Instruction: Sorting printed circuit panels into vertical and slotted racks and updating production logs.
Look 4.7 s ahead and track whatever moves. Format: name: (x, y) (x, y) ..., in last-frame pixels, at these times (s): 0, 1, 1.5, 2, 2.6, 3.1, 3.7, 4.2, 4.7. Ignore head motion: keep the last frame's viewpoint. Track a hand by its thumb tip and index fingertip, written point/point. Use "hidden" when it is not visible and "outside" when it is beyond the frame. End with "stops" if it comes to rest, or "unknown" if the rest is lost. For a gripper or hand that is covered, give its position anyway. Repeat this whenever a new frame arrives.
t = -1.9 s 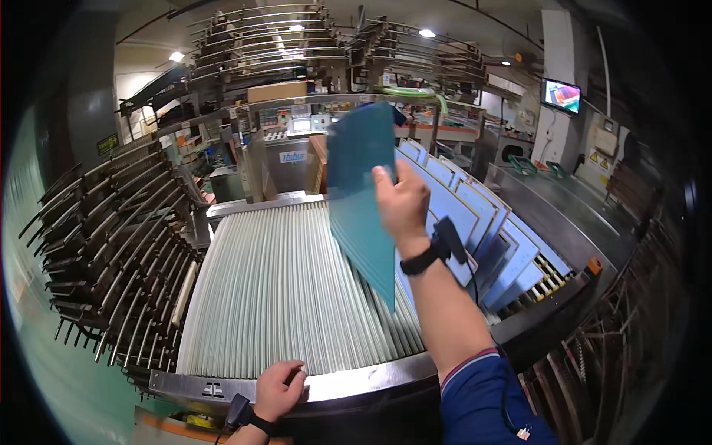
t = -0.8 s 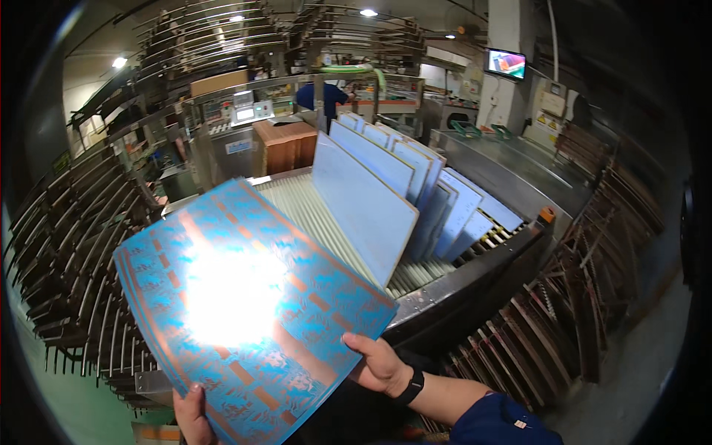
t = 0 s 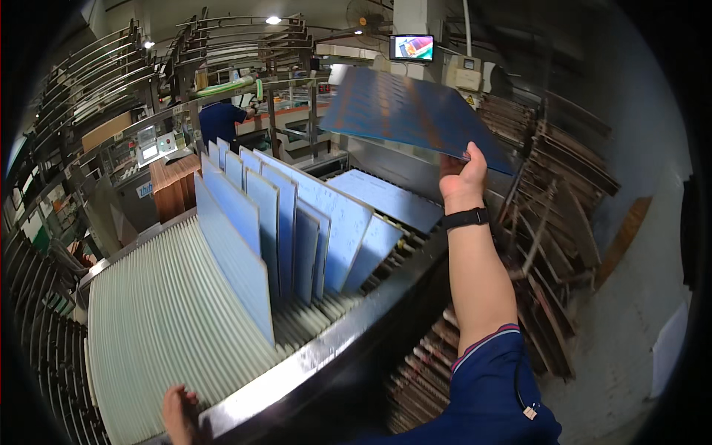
teal and copper circuit panel: (406, 111) (468, 176) (449, 171) stops
stack of large light-blue circuit panels: (234, 250) (234, 250) (234, 250) (216, 256) (195, 246) (154, 261) (78, 383) hidden hidden
left hand: (170, 393)/(180, 387) (179, 404)/(180, 402) (204, 400)/(202, 392) (213, 394)/(212, 385) (213, 396)/(212, 389) (198, 391)/(193, 379) outside/(100, 430) unknown
right hand: (470, 142)/(467, 141) (455, 187)/(446, 192) (291, 305)/(299, 247) (269, 286)/(282, 263) (223, 268)/(224, 253) (308, 261)/(298, 243) (244, 312)/(225, 295) outside outside

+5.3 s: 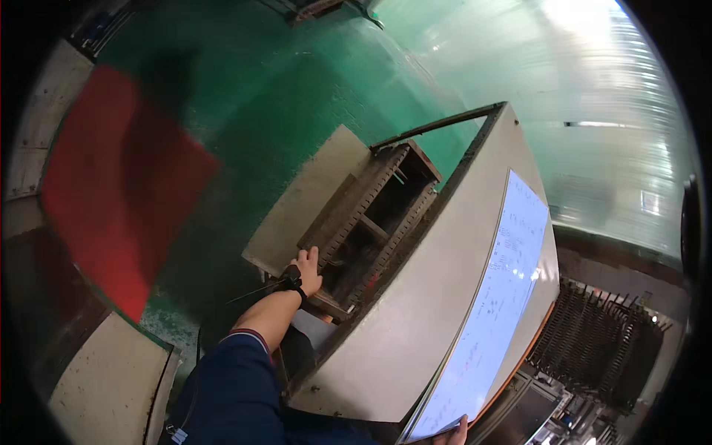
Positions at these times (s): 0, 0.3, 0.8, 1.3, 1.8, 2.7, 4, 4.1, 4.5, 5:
stack of large light-blue circuit panels: (495, 306) (480, 307) (502, 358) outside stops
slotted metal rack: (373, 228) (373, 207) (247, 118) (648, 247) outside outside stops
left hand: (319, 277)/(313, 252) (316, 268)/(319, 250) (116, 186)/(125, 149) (547, 363)/(571, 295) outside outside stops
right hand: (463, 417)/(452, 411) (460, 416)/(447, 407) (412, 405)/(405, 393) outside outside outside outside stops

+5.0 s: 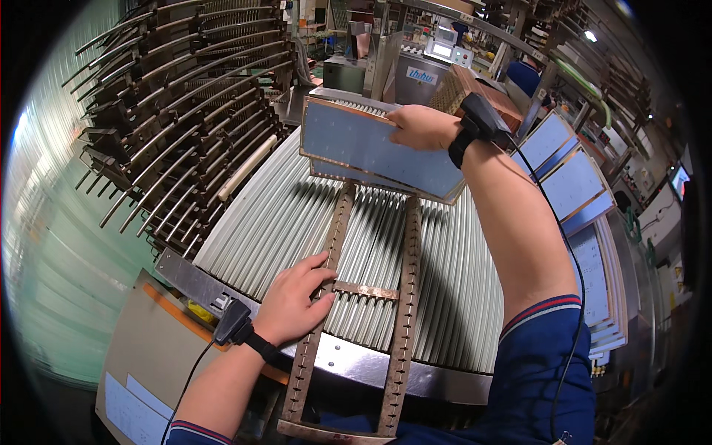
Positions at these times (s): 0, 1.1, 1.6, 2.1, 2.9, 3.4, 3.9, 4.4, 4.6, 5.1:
slotted metal rack: (366, 291) (362, 290) (364, 289) (375, 257) (378, 245) (379, 245) (379, 245) stops
pair of small blue circuit panels: (380, 152) (378, 162) (382, 159) (425, 93) stops
pair of small blue circuit panels: (573, 188) (573, 188) (573, 188) (559, 209) (396, 158) (393, 130) (380, 136) (377, 134) (381, 123) (386, 136)
left hand: (329, 298)/(330, 276) (326, 298)/(326, 277) (325, 296)/(328, 276) (335, 259)/(340, 244) (346, 252)/(347, 234) stops
right hand: (396, 139)/(393, 128) (394, 156)/(379, 146) (395, 148)/(393, 121) (544, 227)/(567, 226) (423, 169)/(418, 155) (406, 122)/(405, 117) (389, 128)/(381, 119) (390, 124)/(384, 114) (396, 110)/(388, 99) (393, 132)/(391, 126)

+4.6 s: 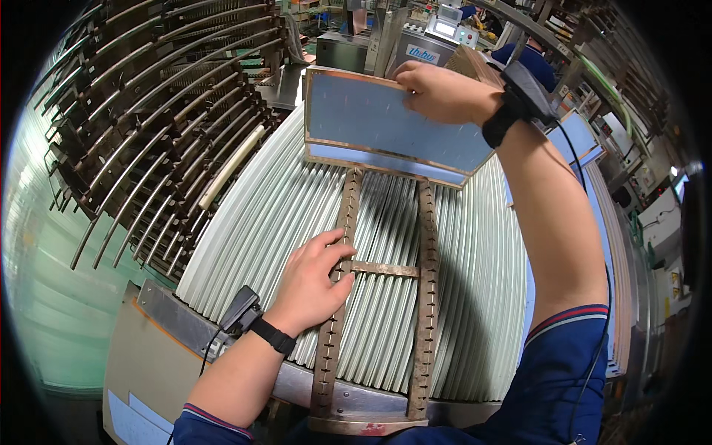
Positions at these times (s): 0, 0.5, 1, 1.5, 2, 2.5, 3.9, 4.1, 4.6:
slotted metal rack: (385, 269) (391, 269) (383, 270) (388, 270) (373, 261) stops
pair of small blue circuit panels: (395, 128) (398, 146) (378, 94) stops
pair of small blue circuit panels: (573, 139) (573, 139) (557, 160) (559, 151) (546, 80) (433, 159) (378, 151) (375, 150) (369, 149)
left hand: (347, 277)/(348, 253) (350, 277)/(352, 253) (339, 280)/(340, 254) (343, 281)/(344, 255) (323, 263)/(325, 245) (336, 271)/(340, 251) stops
right hand: (409, 103)/(397, 88) (404, 130)/(400, 122) (564, 167)/(581, 171) (549, 157)/(549, 162) (524, 145)/(527, 129) (446, 163)/(430, 144) (398, 139)/(389, 124) (392, 141)/(379, 127) (424, 108)/(424, 86)

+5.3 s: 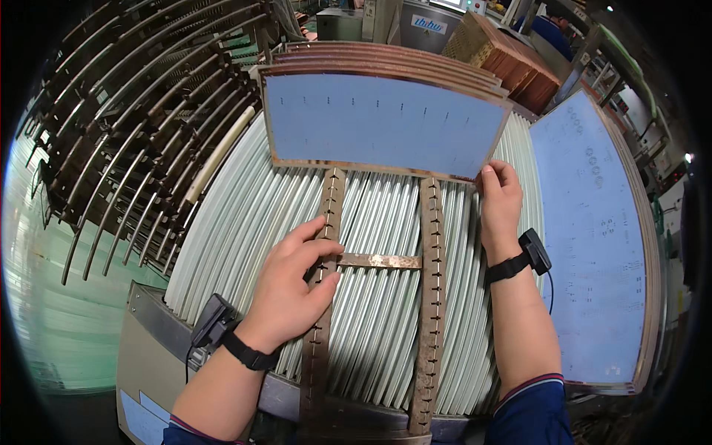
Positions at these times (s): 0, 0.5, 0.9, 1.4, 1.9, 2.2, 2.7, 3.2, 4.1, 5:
slotted metal rack: (380, 261) (382, 260) (383, 258) (385, 260) (386, 267) (388, 274) (371, 337) (346, 375) outside (200, 442)
pair of small blue circuit panels: (382, 122) (380, 120) (383, 121) (383, 121) (387, 121) (388, 122) (388, 122) (388, 122) (154, 231) (155, 374)
left hand: (329, 278)/(335, 252) (333, 297)/(344, 256) (336, 303)/(347, 258) (341, 297)/(344, 255) (358, 343)/(349, 299) (333, 404)/(341, 380) (306, 416)/(301, 391) outside/(331, 432) outside outside
right hand: (487, 167)/(482, 166) (493, 169)/(487, 166) (494, 169)/(488, 165) (491, 168)/(486, 164) (489, 164)/(487, 155) (491, 157)/(494, 147) (513, 207)/(506, 186) (441, 442)/(421, 439) outside outside

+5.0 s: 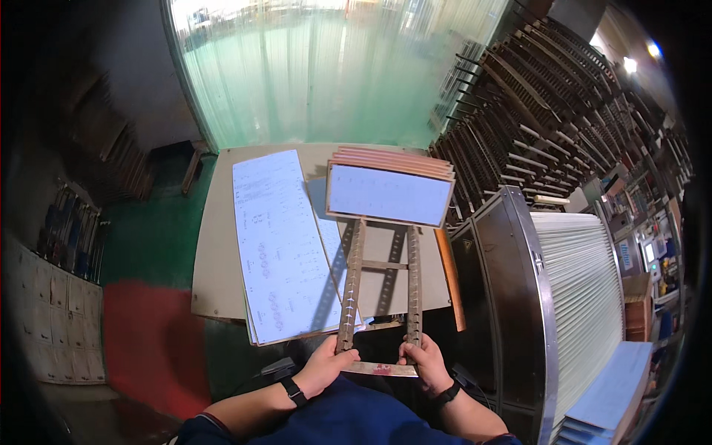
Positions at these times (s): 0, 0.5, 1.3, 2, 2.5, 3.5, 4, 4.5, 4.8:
stack of large light-blue circuit panels: (284, 247) (287, 244) (237, 235) (222, 231) (225, 231) (245, 248) stops
slotted metal rack: (384, 266) (389, 271) (370, 259) (366, 254) (363, 253) stops
pair of small blue circuit panels: (388, 195) (390, 202) (372, 192) (371, 189) (370, 190) (366, 183) stops
blue and white plastic packet: (366, 322) (366, 322) (366, 322) (366, 322) (366, 322) (366, 322) (365, 324) (411, 345) (404, 345)
left hand: (352, 351)/(353, 346) (298, 334)/(309, 333) (201, 303)/(201, 301) (181, 303)/(189, 298) (183, 306)/(187, 304) (206, 315)/(208, 321) (324, 336)/(326, 335) (355, 320)/(343, 318) (333, 314)/(329, 314)
right hand: (406, 345)/(406, 340) (409, 343)/(410, 342) (382, 333)/(390, 331) (362, 347)/(370, 334) (359, 350)/(364, 345) (350, 325)/(362, 314) (378, 313)/(386, 302) (420, 350)/(429, 342) (412, 348)/(421, 339)

